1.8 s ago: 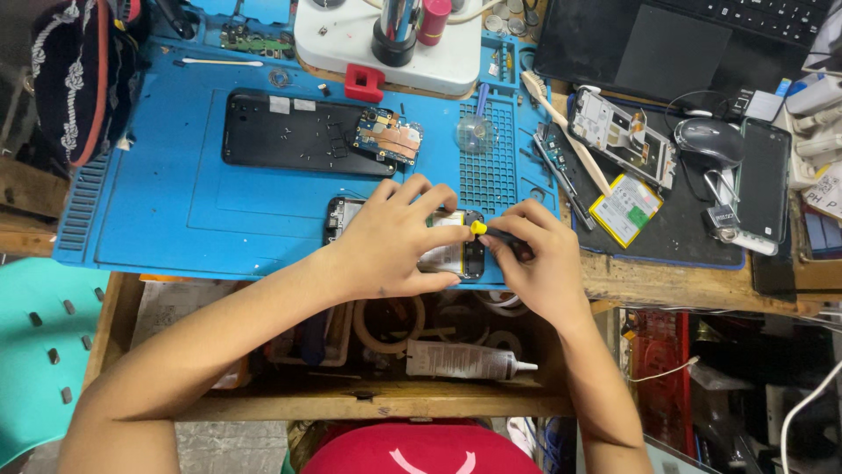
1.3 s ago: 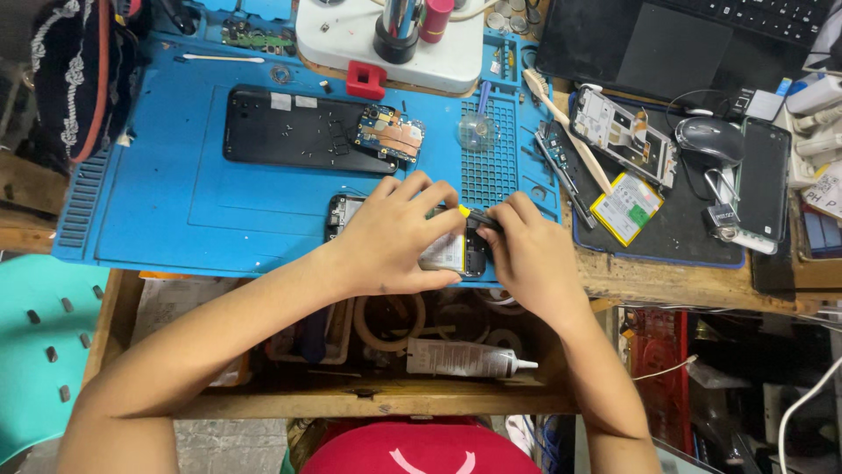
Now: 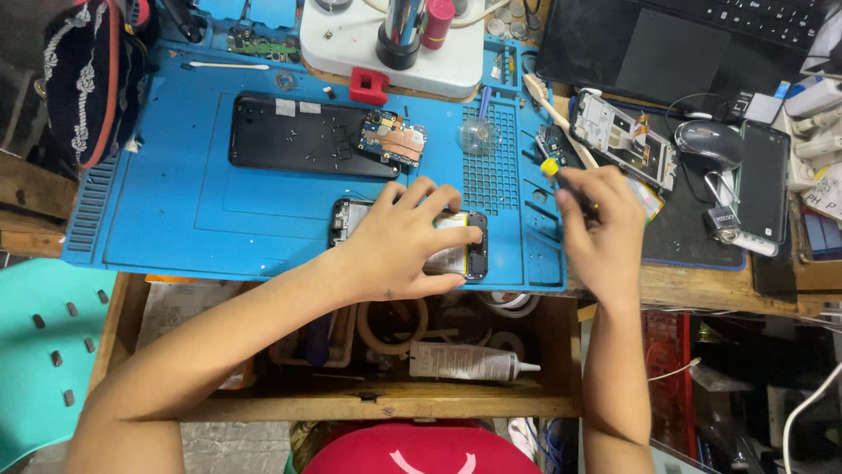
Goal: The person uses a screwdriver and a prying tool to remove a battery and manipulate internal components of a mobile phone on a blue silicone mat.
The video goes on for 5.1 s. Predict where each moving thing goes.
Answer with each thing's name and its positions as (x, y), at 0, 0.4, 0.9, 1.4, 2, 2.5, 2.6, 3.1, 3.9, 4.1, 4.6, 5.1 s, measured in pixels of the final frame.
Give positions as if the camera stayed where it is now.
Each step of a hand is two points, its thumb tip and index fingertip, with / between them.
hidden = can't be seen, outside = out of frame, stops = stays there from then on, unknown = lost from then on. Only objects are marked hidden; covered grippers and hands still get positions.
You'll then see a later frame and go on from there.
black screwdriver with yellow cap: (575, 191) (549, 208) (559, 190) (541, 203) stops
metal utility knife prying tool: (545, 150) (545, 150) (545, 150) (545, 150) (560, 169) (628, 129) (624, 126) (589, 160) (595, 160) (595, 162) (577, 176) (577, 176)
left hand: (454, 286)/(475, 240) (453, 287)/(476, 236) (455, 289)/(485, 237) (456, 290)/(478, 241) (458, 291)/(481, 239) (457, 290)/(476, 241) (455, 290)/(476, 241) (459, 266)/(456, 243) (484, 241)/(471, 229) (479, 232)/(472, 224) (475, 242)/(478, 224) (473, 249)/(472, 233)
right hand: (558, 194)/(560, 174) (533, 207)/(535, 188) (547, 194)/(542, 173) (622, 157)/(626, 142) (563, 189)/(578, 185) (617, 135)/(622, 131) (615, 136)/(623, 126) (588, 165)/(587, 150) (593, 166)/(591, 153) (591, 166)/(590, 152) (476, 302)/(498, 216) (474, 295)/(487, 220)

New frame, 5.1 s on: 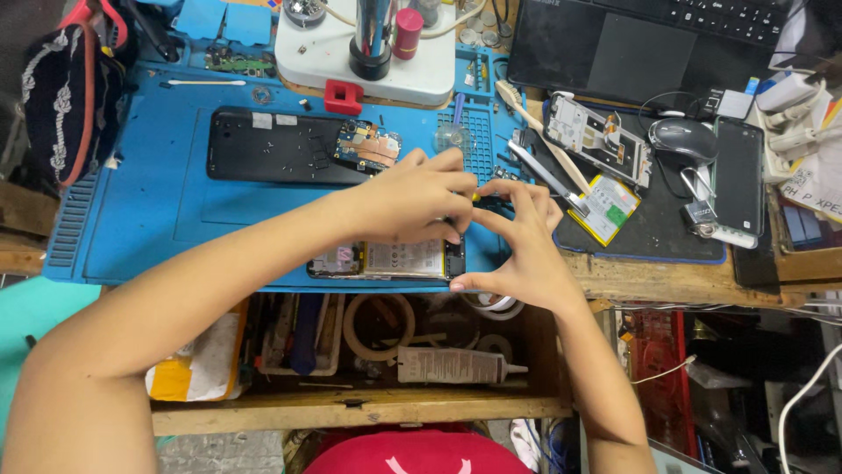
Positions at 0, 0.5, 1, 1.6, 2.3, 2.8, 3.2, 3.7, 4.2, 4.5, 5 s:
metal utility knife prying tool: (547, 176) (547, 176) (547, 176) (547, 176) (547, 176) (547, 176) (547, 176) (547, 176) (547, 176) (543, 173) (620, 153)
left hand: (451, 250)/(449, 234) (459, 239)/(454, 227) (455, 245)/(454, 227) (443, 250)/(444, 241) (437, 241)/(444, 223) (440, 242)/(439, 234) (438, 237)/(436, 236) (435, 233)/(433, 231) (433, 240)/(439, 228) (440, 276)/(442, 247) (437, 279)/(452, 241)
right hand: (453, 295)/(462, 221) (452, 293)/(466, 219) (451, 290)/(468, 220) (451, 290)/(463, 213) (449, 289)/(462, 215) (448, 289)/(456, 215) (448, 291)/(453, 217) (438, 290)/(445, 239) (451, 288)/(462, 250) (537, 180)/(549, 164) (612, 173)/(616, 137)

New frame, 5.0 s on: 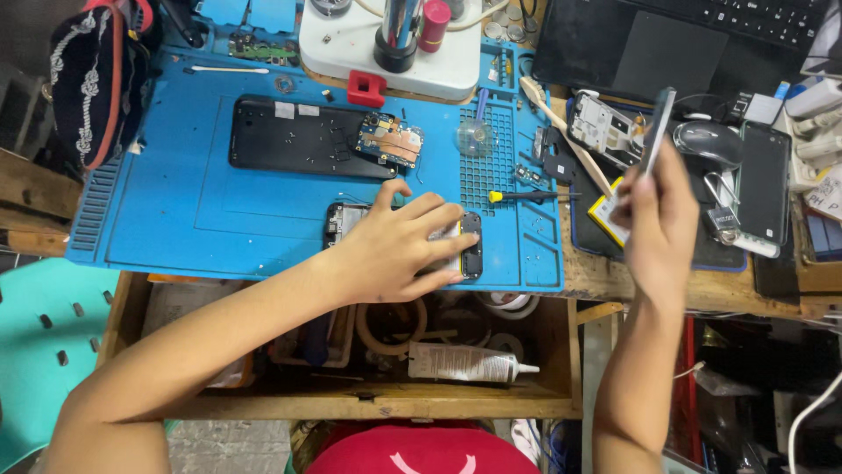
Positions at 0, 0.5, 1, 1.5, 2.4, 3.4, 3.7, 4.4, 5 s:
metal utility knife prying tool: (649, 155) (577, 189) (613, 213) (512, 306) (485, 321) (513, 350) (588, 246) (565, 256) (565, 256)
left hand: (455, 277)/(472, 240) (449, 279)/(448, 243) stops
right hand: (639, 176)/(644, 138) (595, 209)/(593, 199) (595, 244)/(617, 207) (497, 286)/(492, 271) (473, 302)/(469, 286) (485, 329)/(486, 304) (556, 230)/(564, 231) (525, 240)/(521, 240) (525, 241)/(522, 242)

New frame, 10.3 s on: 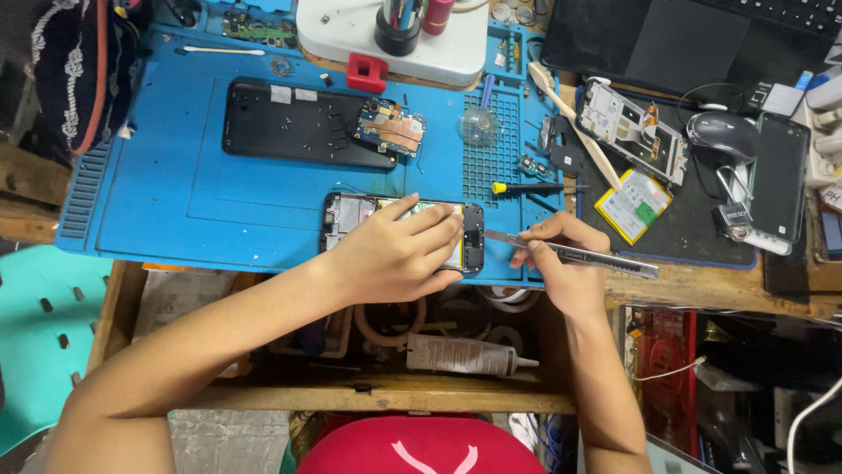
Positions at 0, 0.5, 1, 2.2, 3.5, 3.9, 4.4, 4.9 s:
metal utility knife prying tool: (574, 253) (572, 248) (573, 241) (517, 160) (516, 152) (520, 149) (715, 146) (690, 182)
left hand: (454, 276)/(451, 232) (454, 276)/(450, 234) (452, 279)/(454, 235) (451, 277)/(443, 236) (442, 257)/(444, 245) (442, 247)/(450, 241) (458, 220)/(466, 211) (430, 285)/(451, 231)
right hand: (532, 239)/(527, 240) (530, 237)/(527, 238) (528, 232)/(526, 228) (488, 180)/(483, 189) (485, 180)/(478, 192) (488, 178)/(482, 187) (696, 164)/(696, 157) (509, 244)/(510, 229)

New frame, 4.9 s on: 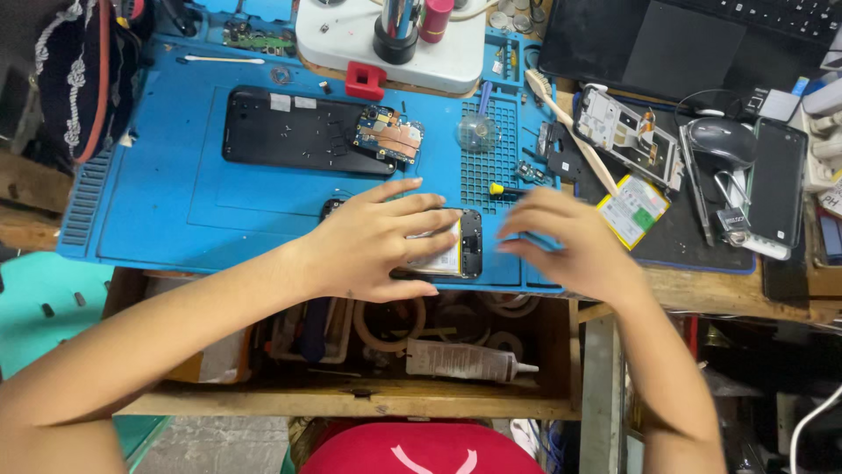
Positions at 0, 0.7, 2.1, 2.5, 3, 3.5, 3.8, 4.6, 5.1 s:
left hand: (431, 290)/(452, 236) (419, 271)/(416, 243) (421, 287)/(424, 231) (429, 288)/(430, 228) (430, 289)/(431, 231) (426, 287)/(427, 231) (428, 288)/(429, 232) stops
right hand: (509, 251)/(510, 235) (476, 247)/(456, 232) (469, 245)/(464, 233) (477, 248)/(466, 224) (471, 251)/(465, 238) (486, 254)/(481, 246) (478, 256)/(468, 221) (472, 253)/(467, 239) (480, 259)/(481, 253)

